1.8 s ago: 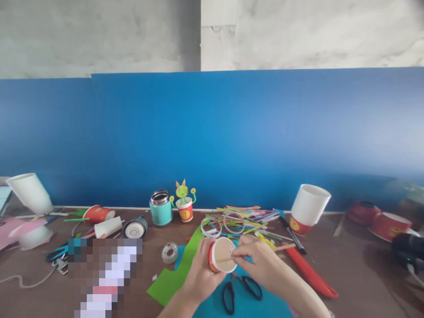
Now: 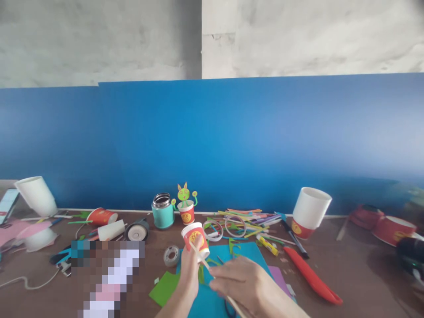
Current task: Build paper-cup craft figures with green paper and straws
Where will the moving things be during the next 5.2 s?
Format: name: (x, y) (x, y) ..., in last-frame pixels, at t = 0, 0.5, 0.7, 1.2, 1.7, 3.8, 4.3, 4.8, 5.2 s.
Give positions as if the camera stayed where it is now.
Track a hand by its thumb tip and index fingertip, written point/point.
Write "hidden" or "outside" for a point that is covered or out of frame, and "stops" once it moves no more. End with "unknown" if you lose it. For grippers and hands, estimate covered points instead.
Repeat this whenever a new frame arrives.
red and white paper cup: (213, 250) (207, 243) (209, 245) (202, 247) (193, 243) (191, 240) (189, 239) (204, 242) (213, 249)
long wooden stick: (222, 290) (263, 254) (272, 268) (278, 276) (278, 276) (278, 276) (278, 276) (272, 269) (265, 261)
black-handled scissors: (231, 303) (231, 303) (231, 303) (240, 287) (220, 285) (226, 271) (228, 278) (236, 290) (236, 290)
right hand: (222, 287)/(209, 292) (252, 241)/(248, 248) (259, 252)/(256, 258) (247, 284)/(231, 258) (226, 283)/(206, 259) (213, 269)/(201, 261) (231, 279)/(212, 257) unknown

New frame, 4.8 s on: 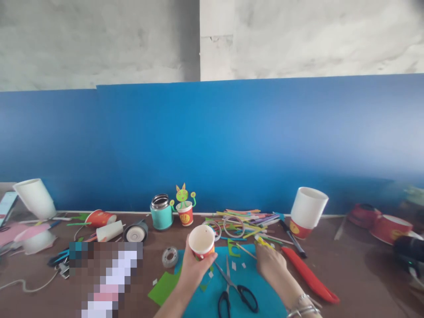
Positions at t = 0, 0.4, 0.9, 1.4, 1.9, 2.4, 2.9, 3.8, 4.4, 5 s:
red and white paper cup: (202, 242) (211, 249) (216, 256) (217, 258) (218, 261) (209, 247) (170, 230) (205, 248) (206, 249) (201, 247)
long wooden stick: (269, 269) (260, 260) (241, 239) (238, 245) (233, 251) (207, 243) (239, 260) (247, 252) stops
left hand: (214, 251)/(201, 232) (217, 257)/(206, 235) (224, 265)/(214, 240) (226, 265)/(218, 241) (226, 269)/(220, 245) (213, 242)/(207, 227) (166, 222)/(164, 218) (200, 231)/(208, 235) (201, 232)/(208, 236) (192, 232)/(202, 238)

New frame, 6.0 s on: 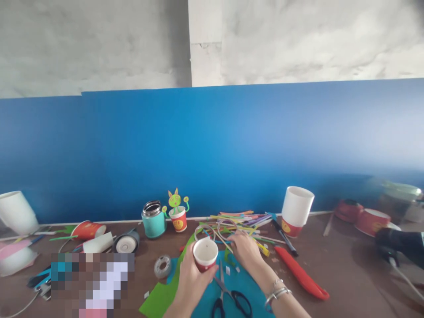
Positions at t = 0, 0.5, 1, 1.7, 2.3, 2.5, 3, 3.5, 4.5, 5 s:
red and white paper cup: (199, 255) (207, 257) (189, 247) (198, 254) (195, 248) (200, 248) (200, 246) (197, 245) (201, 249) (201, 249)
blue bendy straw: hidden hidden (230, 228) (223, 233) (218, 241) (210, 247) (210, 251) (213, 253) (212, 257) (212, 257)
right hand: (235, 242)/(227, 242) (233, 241)/(227, 242) (240, 230)/(236, 233) (227, 235)/(223, 236) (223, 249)/(220, 250) (219, 257)/(214, 256) (215, 263)/(211, 264) (217, 263)/(214, 273) (213, 267)/(210, 275) (216, 262)/(212, 263)

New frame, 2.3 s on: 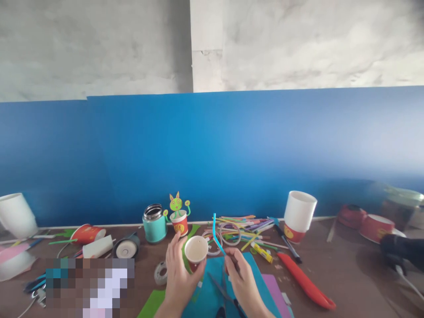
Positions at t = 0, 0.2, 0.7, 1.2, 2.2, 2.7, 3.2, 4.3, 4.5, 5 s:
blue bendy straw: (220, 246) (212, 253) (212, 257) (215, 259) (214, 263) (214, 263) (216, 262) (215, 267) stops
left hand: (200, 257)/(189, 239) (202, 259)/(202, 252) (209, 252)/(210, 256) (215, 261)/(216, 266) (213, 264)/(216, 266) (210, 265)/(208, 252) (208, 266)/(213, 264) (212, 269)/(215, 269) stops
right hand: (225, 254)/(222, 256) (221, 264)/(216, 262) (218, 269)/(213, 271) (219, 270)/(217, 280) (215, 274)/(213, 282) (219, 268)/(214, 269) (220, 267)/(215, 265) (218, 270)/(213, 268) (219, 269)/(214, 268) (219, 270)/(214, 273)

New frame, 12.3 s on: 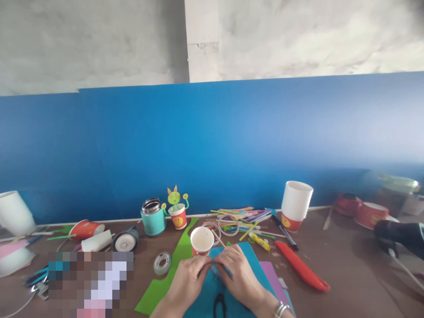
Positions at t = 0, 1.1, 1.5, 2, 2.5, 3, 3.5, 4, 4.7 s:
blue bendy straw: (213, 261) (213, 260) (212, 259) (212, 259) (212, 259) (212, 258) (213, 255) (213, 259) (203, 256)
left hand: (211, 264)/(216, 263) (211, 263)/(217, 260) (210, 264)/(214, 255) (208, 262)/(212, 261) (209, 263)/(212, 260) (208, 261)/(211, 263) (210, 257)/(209, 256) (209, 263)/(213, 261) (205, 248)/(210, 259)
right hand: (215, 262)/(212, 266) (215, 262)/(212, 266) (217, 260)/(212, 260) (218, 259)/(213, 262) (217, 259)/(213, 262) (218, 257)/(214, 258) (219, 254)/(216, 255) (218, 260)/(216, 263) (248, 228)/(243, 230)

